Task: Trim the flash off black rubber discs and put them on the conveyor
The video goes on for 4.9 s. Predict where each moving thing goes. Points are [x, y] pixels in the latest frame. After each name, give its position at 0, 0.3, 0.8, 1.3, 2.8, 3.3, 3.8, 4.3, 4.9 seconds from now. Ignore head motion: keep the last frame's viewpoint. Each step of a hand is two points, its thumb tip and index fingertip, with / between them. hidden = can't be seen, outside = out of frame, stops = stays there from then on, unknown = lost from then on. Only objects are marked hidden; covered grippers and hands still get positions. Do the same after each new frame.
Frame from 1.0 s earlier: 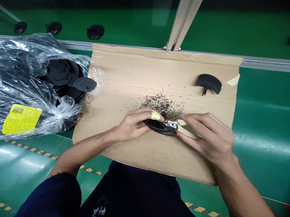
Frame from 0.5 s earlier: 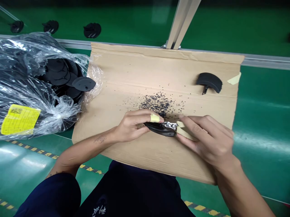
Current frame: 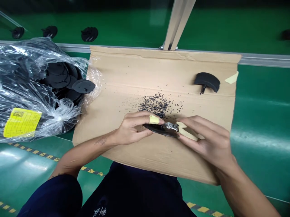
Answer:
cream-handled flush cutters: [180, 129] [178, 125] [194, 127] [208, 144] [202, 137] stops
black rubber disc: [161, 130] [161, 127] [147, 108] [142, 27] [107, 25] stops
black rubber disc: hidden hidden hidden hidden [78, 76] [150, 123] stops
curved black part with stem: [286, 35] [286, 35] [286, 35] [286, 35] [191, 104] [163, 112] [162, 120] [163, 121] hidden
left hand: [156, 129]/[166, 122] [157, 128]/[167, 120] [139, 93]/[147, 99] [149, 26]/[147, 16] [61, 67]/[79, 68] [153, 122]/[160, 110] [152, 119]/[156, 107] [151, 122]/[155, 112] [153, 125]/[155, 110]
right hand: [176, 130]/[175, 118] [175, 124]/[176, 112] [190, 129]/[191, 114] [205, 150]/[216, 130] [196, 99]/[186, 110] [152, 125]/[153, 119] [150, 123]/[153, 124] [152, 123]/[149, 124] [155, 123]/[154, 124]

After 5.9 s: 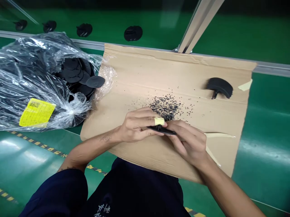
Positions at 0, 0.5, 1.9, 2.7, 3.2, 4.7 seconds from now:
cream-handled flush cutters: [212, 142] [212, 142] [188, 127] [185, 129] [188, 125] [190, 130]
black rubber disc: [162, 130] [161, 126] [162, 119] [159, 123] [158, 121] [167, 126]
left hand: [164, 133]/[169, 125] [164, 131]/[171, 119] [166, 124]/[170, 114] [164, 128]/[170, 118] [167, 128]/[172, 117] [166, 124]/[175, 117]
right hand: [167, 131]/[161, 126] [166, 129]/[161, 122] [180, 132]/[182, 116] [179, 129]/[178, 118] [180, 127]/[182, 116] [182, 130]/[186, 118]

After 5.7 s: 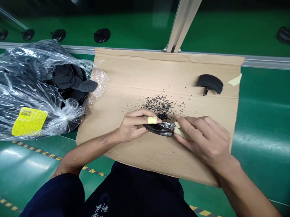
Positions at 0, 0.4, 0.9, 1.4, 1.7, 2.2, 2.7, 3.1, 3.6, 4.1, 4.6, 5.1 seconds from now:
cream-handled flush cutters: [179, 129] [179, 131] [186, 125] [208, 139] [205, 137] stops
black rubber disc: [159, 130] [160, 131] [156, 122] [142, 18] [138, 38] [113, 34] stops
black rubber disc: hidden hidden hidden hidden hidden hidden [90, 82] [111, 87] [154, 114] [151, 120] [157, 118] [158, 122]
curved black part with stem: [284, 35] [284, 35] [284, 35] [284, 35] [284, 35] outside [231, 79] [189, 110] [169, 112] [169, 116] [172, 118] [172, 119]
left hand: [156, 126]/[165, 119] [157, 129]/[166, 121] [159, 124]/[159, 116] [141, 27]/[143, 23] [142, 42]/[143, 38] [63, 119]/[72, 117] [88, 87]/[91, 81] [114, 92]/[115, 72] [161, 118]/[159, 98] [153, 116]/[159, 104] [158, 117]/[158, 103] [159, 121]/[163, 109]
right hand: [174, 128]/[171, 115] [175, 130]/[170, 121] [182, 123]/[183, 112] [201, 142]/[205, 123] [261, 139]/[253, 126] outside unknown

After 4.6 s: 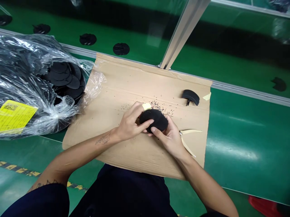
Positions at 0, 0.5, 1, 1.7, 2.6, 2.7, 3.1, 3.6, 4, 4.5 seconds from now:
cream-handled flush cutters: [187, 137] [187, 137] [187, 137] [187, 137] [187, 137] [187, 137] [185, 138] [173, 129] [171, 129] [171, 131]
black rubber disc: [152, 120] [153, 124] [157, 125] [151, 129] [148, 129] [148, 128] [150, 125] [149, 124] [150, 126] [149, 128]
left hand: [153, 120]/[154, 107] [153, 123]/[157, 113] [152, 126]/[158, 121] [152, 132]/[157, 124] [153, 130]/[156, 124] [152, 130]/[154, 124] [153, 128]/[158, 120] [154, 127]/[161, 118] [154, 131]/[161, 120] [154, 132]/[159, 126]
right hand: [150, 126]/[155, 119] [155, 122]/[159, 127] [155, 125]/[154, 127] [157, 129]/[152, 127] [165, 139]/[166, 123] [172, 141]/[173, 123] [182, 140]/[182, 127] [167, 134]/[168, 118] [166, 133]/[165, 119] [167, 133]/[164, 123]

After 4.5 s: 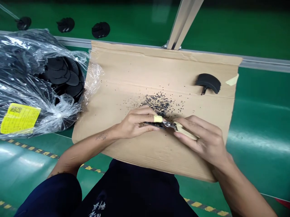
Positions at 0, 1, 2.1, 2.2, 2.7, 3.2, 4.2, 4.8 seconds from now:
cream-handled flush cutters: [180, 129] [166, 142] [181, 129] [183, 130] [207, 137] [213, 142] [210, 137] [210, 137]
black rubber disc: [153, 125] [158, 124] [162, 128] [162, 130] [150, 82] [143, 31] hidden hidden
left hand: [160, 130]/[166, 123] [157, 122]/[166, 119] [158, 127]/[168, 122] [158, 128]/[168, 123] [142, 75]/[149, 81] [141, 34]/[143, 22] unknown
right hand: [175, 130]/[172, 119] [162, 142]/[165, 134] [177, 129]/[174, 120] [177, 131]/[174, 121] [197, 133]/[199, 122] [203, 141]/[213, 122] [203, 141]/[217, 122] [201, 140]/[212, 122]

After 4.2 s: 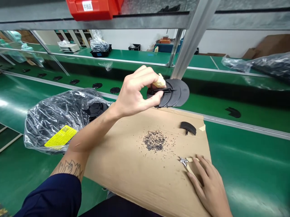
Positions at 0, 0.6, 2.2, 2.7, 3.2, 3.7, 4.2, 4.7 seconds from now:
fanned stack of black discs: [169, 93] [180, 109] hidden hidden hidden hidden hidden hidden
black rubber disc: hidden hidden hidden [98, 109] [112, 110] [153, 138] [150, 144] [149, 145]
curved black part with stem: [234, 112] [234, 112] [221, 110] [203, 125] [168, 155] [157, 155] [157, 144] [159, 145]
left hand: [159, 89]/[159, 90] [169, 100]/[168, 104] unknown
right hand: [189, 172]/[193, 155] [188, 172]/[191, 155] [219, 104]/[219, 104] unknown

